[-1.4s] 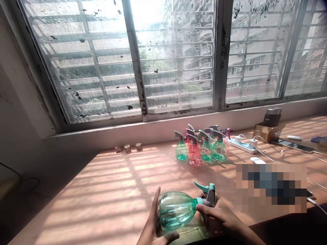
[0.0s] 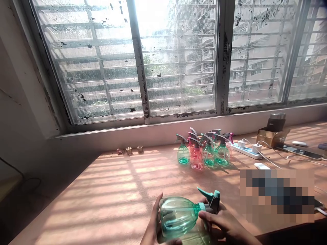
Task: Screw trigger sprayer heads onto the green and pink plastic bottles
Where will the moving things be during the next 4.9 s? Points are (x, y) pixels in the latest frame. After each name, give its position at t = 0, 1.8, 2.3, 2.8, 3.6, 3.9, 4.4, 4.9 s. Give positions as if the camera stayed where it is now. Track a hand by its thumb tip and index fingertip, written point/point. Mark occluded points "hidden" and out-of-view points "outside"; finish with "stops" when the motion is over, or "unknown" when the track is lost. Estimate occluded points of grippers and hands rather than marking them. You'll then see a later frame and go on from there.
green plastic bottle: (179, 216) hidden hidden (179, 214) (181, 215) (181, 212) (181, 212) (180, 208)

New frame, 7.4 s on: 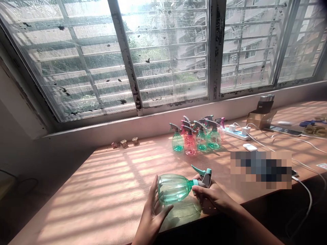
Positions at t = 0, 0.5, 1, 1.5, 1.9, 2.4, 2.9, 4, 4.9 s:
green plastic bottle: (174, 189) (175, 189) (175, 188) (174, 190) (175, 190) (174, 188) (175, 188) (179, 192) (171, 199)
teal and grey sprayer head: (205, 178) (205, 178) (205, 178) (205, 178) (205, 177) (205, 178) (205, 178) (204, 175) (204, 191)
left hand: (171, 202)/(158, 177) (170, 202)/(157, 177) (171, 202)/(158, 177) (172, 203)/(158, 178) (173, 204)/(158, 178) (170, 203)/(157, 178) (170, 201)/(162, 178) (168, 207)/(153, 179) (171, 210)/(161, 184)
right hand: (192, 187)/(194, 184) (193, 187)/(193, 183) (192, 187)/(193, 183) (192, 187)/(193, 182) (192, 188)/(193, 185) (193, 186)/(196, 183) (193, 185)/(197, 185) (196, 180)/(199, 193) (192, 197)/(194, 198)

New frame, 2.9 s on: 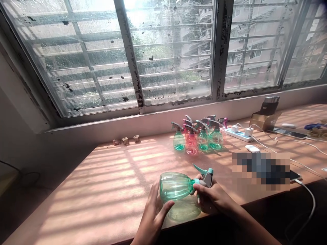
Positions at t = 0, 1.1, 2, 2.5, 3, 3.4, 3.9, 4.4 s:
green plastic bottle: (176, 186) (179, 190) (172, 197) (172, 197) (194, 166) (204, 150) stops
teal and grey sprayer head: (206, 177) (205, 174) (205, 190) (201, 181) (204, 147) (205, 131) stops
left hand: (170, 199)/(162, 176) (168, 205)/(153, 176) (172, 207)/(162, 182) (173, 208)/(161, 183) (174, 206)/(164, 180) (174, 209)/(168, 183) (157, 203)/(154, 187) (158, 204)/(155, 188)
right hand: (193, 184)/(197, 184) (197, 180)/(199, 192) (192, 196)/(194, 197) (191, 192)/(198, 204) unknown

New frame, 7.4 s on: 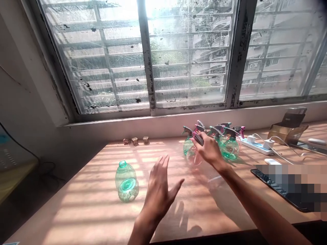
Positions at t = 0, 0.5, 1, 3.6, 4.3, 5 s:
pink plastic bottle: (194, 156) (196, 177) (198, 218) (186, 163) (193, 164) (148, 195)
pink and grey sprayer head: (199, 139) (212, 143) (226, 148) hidden (220, 170) (220, 170)
green plastic bottle: (188, 148) (188, 148) (188, 148) (161, 177) (149, 155) (149, 155)
teal and grey sprayer head: (188, 131) (188, 131) (188, 131) (214, 167) (229, 171) (229, 171)
teal and grey sprayer head: (216, 132) (216, 132) (216, 132) (216, 132) (219, 131) (245, 132)

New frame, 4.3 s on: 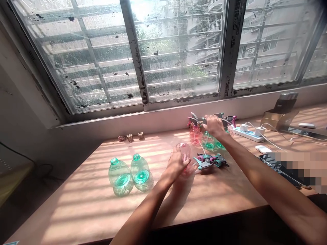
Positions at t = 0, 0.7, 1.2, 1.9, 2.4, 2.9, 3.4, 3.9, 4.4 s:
pink plastic bottle: (184, 159) (136, 192) (120, 182) stops
green plastic bottle: (208, 141) (202, 147) (199, 179) (195, 243) (159, 179) (147, 167) (142, 166) stops
teal and grey sprayer head: (209, 123) (224, 125) (210, 150) (226, 236) (220, 150) (178, 165) stops
green plastic bottle: (221, 143) (221, 143) (221, 143) (221, 143) (221, 143) (219, 140) (180, 155) (167, 172) (152, 190)
teal and grey sprayer head: (224, 123) (224, 123) (224, 123) (224, 123) (224, 123) (219, 120) (213, 136) (222, 142) (229, 148)
left hand: (191, 157)/(188, 147) (128, 182)/(129, 177) (150, 161)/(145, 146) outside (164, 180)/(155, 157) (144, 172)/(149, 149) (194, 186)/(180, 161) unknown
right hand: (201, 123)/(202, 118) (219, 128)/(223, 119) (206, 149)/(206, 148) outside (213, 151)/(213, 152) (208, 117)/(211, 113) (203, 135)/(212, 140) unknown

